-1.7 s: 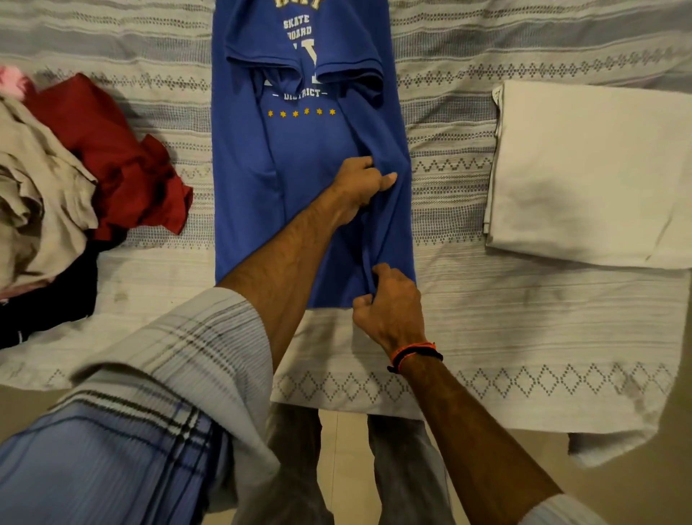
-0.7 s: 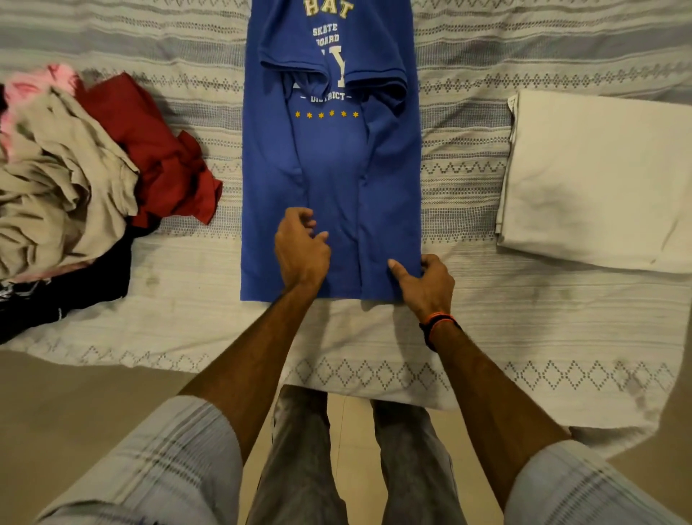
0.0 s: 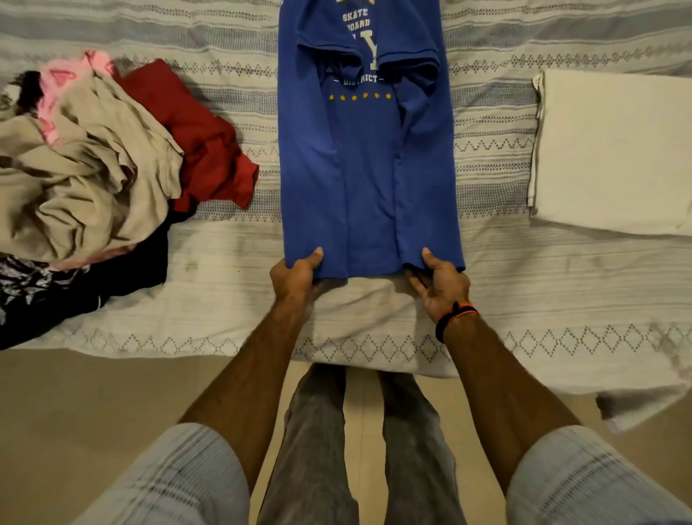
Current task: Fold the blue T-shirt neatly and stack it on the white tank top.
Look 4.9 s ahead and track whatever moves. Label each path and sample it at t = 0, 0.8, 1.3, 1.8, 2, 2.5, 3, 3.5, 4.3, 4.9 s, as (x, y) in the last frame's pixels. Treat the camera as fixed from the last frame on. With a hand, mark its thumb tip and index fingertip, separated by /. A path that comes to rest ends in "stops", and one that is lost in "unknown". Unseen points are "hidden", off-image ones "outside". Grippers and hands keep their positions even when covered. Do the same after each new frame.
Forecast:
blue polo T-shirt: (365, 108) (368, 144) (376, 148) (376, 148) (376, 148) (378, 149) (364, 138) (358, 144) (348, 133) (367, 140)
left hand: (324, 253)/(312, 251) (324, 325)/(310, 324) (360, 274)/(330, 260) (386, 148)/(372, 144) (393, 112)/(383, 108) (402, 87)/(385, 103) (333, 31)/(335, 27) (306, 61)/(287, 63) (298, 3)/(299, 0) (332, 77)/(328, 58)
right hand: (418, 253)/(430, 249) (430, 319)/(435, 319) (445, 272)/(455, 259) (437, 160)/(444, 150) (432, 134)/(440, 123) (416, 123)/(436, 93) (384, 101)/(383, 79) (362, 104)/(368, 85) (331, 66)/(330, 49) (375, 69)/(400, 70)

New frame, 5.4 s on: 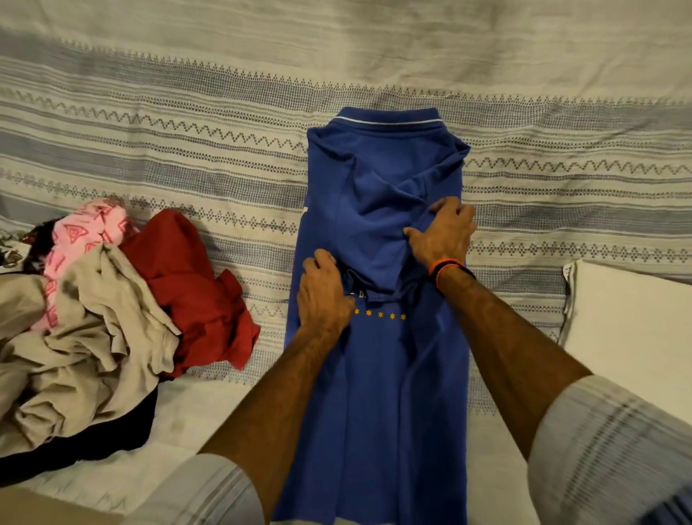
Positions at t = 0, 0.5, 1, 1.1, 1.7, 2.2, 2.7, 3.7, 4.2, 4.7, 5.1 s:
blue polo T-shirt: (381, 317) (381, 317) (375, 316) (375, 316) (375, 309) (374, 310) (375, 327) (375, 366) (374, 364) (376, 429) (378, 481)
left hand: (354, 298)/(330, 265) (345, 311)/(341, 270) (347, 279)/(314, 226) (348, 277)/(313, 224) (360, 214)/(326, 150) (357, 218)/(327, 162) (338, 349)/(311, 296) (310, 481)/(275, 453) (307, 487)/(284, 469) outside/(283, 521) outside
right hand: (404, 228)/(434, 210) (431, 223)/(458, 225) (382, 265)/(441, 233) (394, 255)/(448, 229) (386, 211)/(432, 157) (389, 220)/(433, 165) (394, 358)/(425, 309) (418, 492)/(460, 473) (419, 500)/(439, 481) outside outside

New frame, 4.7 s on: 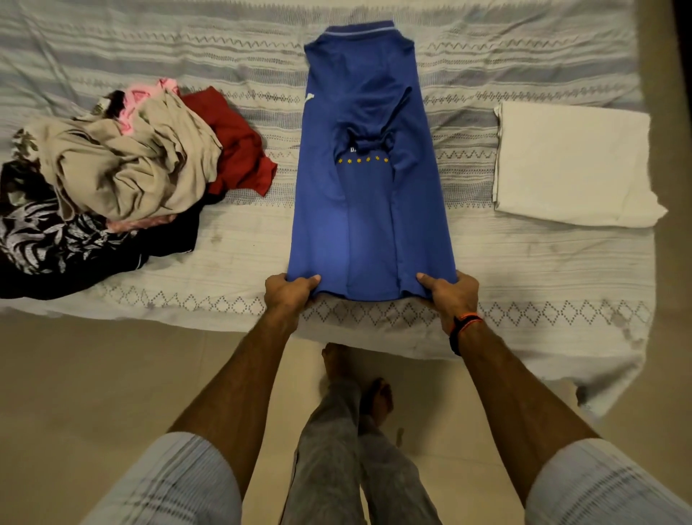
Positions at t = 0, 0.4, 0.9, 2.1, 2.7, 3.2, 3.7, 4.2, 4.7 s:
blue polo T-shirt: (364, 165) (366, 165) (362, 112) (363, 125) (371, 131) (378, 131) (368, 109) (365, 122) (369, 133)
left hand: (319, 277)/(303, 278) (319, 249)/(312, 249) (316, 141)/(313, 135) (318, 184)/(307, 191) (309, 185)/(294, 192) (301, 164)/(300, 158) (302, 80)/(299, 84) (347, 126)/(326, 106) (310, 109)/(303, 112)
right hand: (414, 274)/(429, 272) (419, 244)/(430, 245) (420, 141)/(427, 145) (407, 171)/(428, 181) (431, 170)/(445, 180) (457, 156)/(466, 161) (437, 73)/(438, 79) (381, 128)/(396, 99) (407, 96)/(424, 100)

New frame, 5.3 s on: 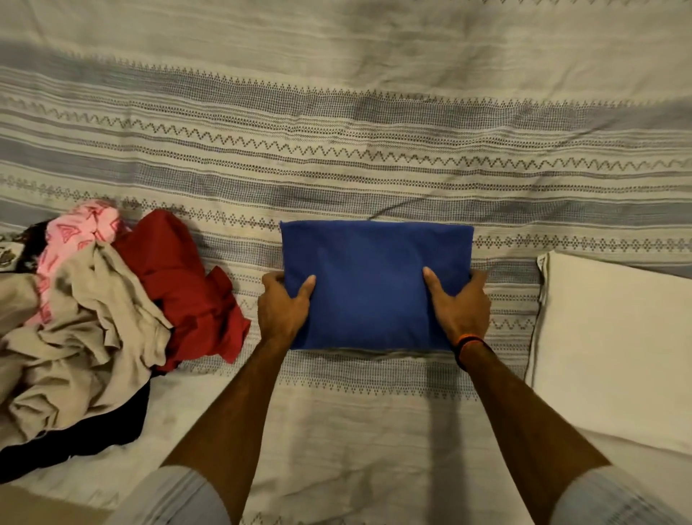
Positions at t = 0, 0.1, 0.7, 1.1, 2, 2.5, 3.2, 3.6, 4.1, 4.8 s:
blue polo T-shirt: (376, 285) (376, 286) (372, 288) (372, 286) (369, 286) (403, 281) (379, 340) (367, 337) (366, 335) (450, 461)
left hand: (311, 276)/(284, 275) (306, 283)/(281, 278) (382, 319)/(337, 251) (369, 329)/(333, 250) (323, 308)/(302, 300) (355, 329)/(363, 306) (313, 327)/(301, 313) (313, 351)/(286, 333) (315, 340)/(287, 321) (381, 466)/(356, 403)
right hand: (427, 267)/(461, 270) (433, 269)/(457, 273) (372, 294)/(401, 251) (377, 298)/(409, 249) (354, 286)/(372, 286) (376, 289)/(386, 286) (436, 324)/(437, 308) (428, 343)/(441, 336) (413, 331)/(441, 313) (538, 475)/(541, 442)

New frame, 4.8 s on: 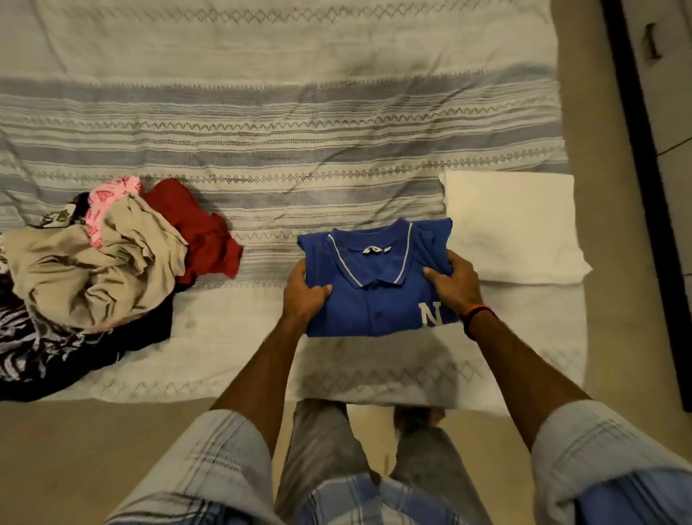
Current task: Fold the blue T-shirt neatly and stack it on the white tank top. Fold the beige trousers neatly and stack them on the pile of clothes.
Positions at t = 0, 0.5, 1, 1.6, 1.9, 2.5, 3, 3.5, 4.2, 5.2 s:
blue polo T-shirt: (376, 280) (488, 346) (508, 342) (508, 342) (508, 342) (508, 342) hidden hidden hidden hidden
beige trousers: (95, 265) (95, 265) (95, 265) (95, 265) (95, 265) (95, 265) (95, 265) (90, 270) (42, 272) outside
left hand: (333, 287)/(314, 260) (440, 350)/(422, 320) (460, 358)/(427, 328) (469, 370)/(437, 343) (391, 381)/(362, 358) (136, 390)/(119, 376) (30, 351)/(20, 349) (17, 301)/(12, 299) outside outside
right hand: (426, 270)/(428, 256) (547, 341)/(545, 325) (577, 360)/(590, 344) (558, 356)/(558, 340) (477, 360)/(477, 343) (209, 350)/(213, 329) (93, 294)/(93, 284) (24, 266)/(28, 259) outside outside

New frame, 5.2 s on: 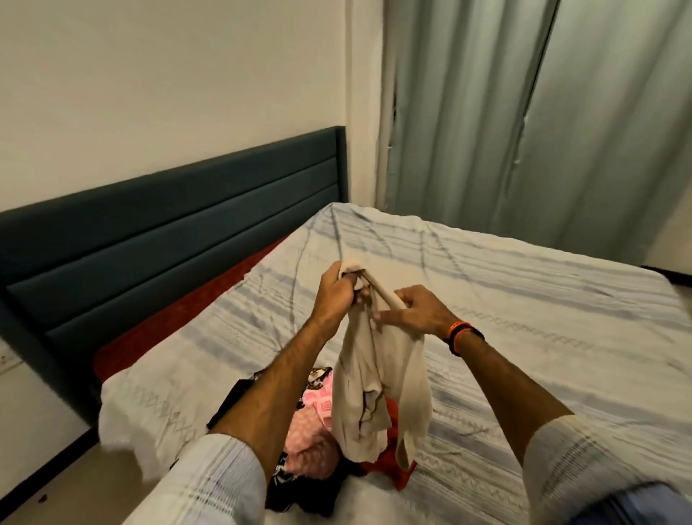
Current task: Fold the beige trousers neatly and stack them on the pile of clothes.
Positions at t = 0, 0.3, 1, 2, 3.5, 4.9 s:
beige trousers: (376, 363) (399, 362) (498, 389) (487, 371) (484, 369) (490, 369)
left hand: (352, 275)/(361, 274) (381, 281)/(381, 288) (517, 264)/(499, 274) (506, 273)/(506, 274) (498, 315)/(473, 309) (483, 286)/(477, 284)
right hand: (374, 313)/(402, 316) (437, 283)/(443, 304) (511, 315)/(523, 296) (521, 299)/(522, 250) (507, 252)/(521, 273) (526, 275)/(538, 289)

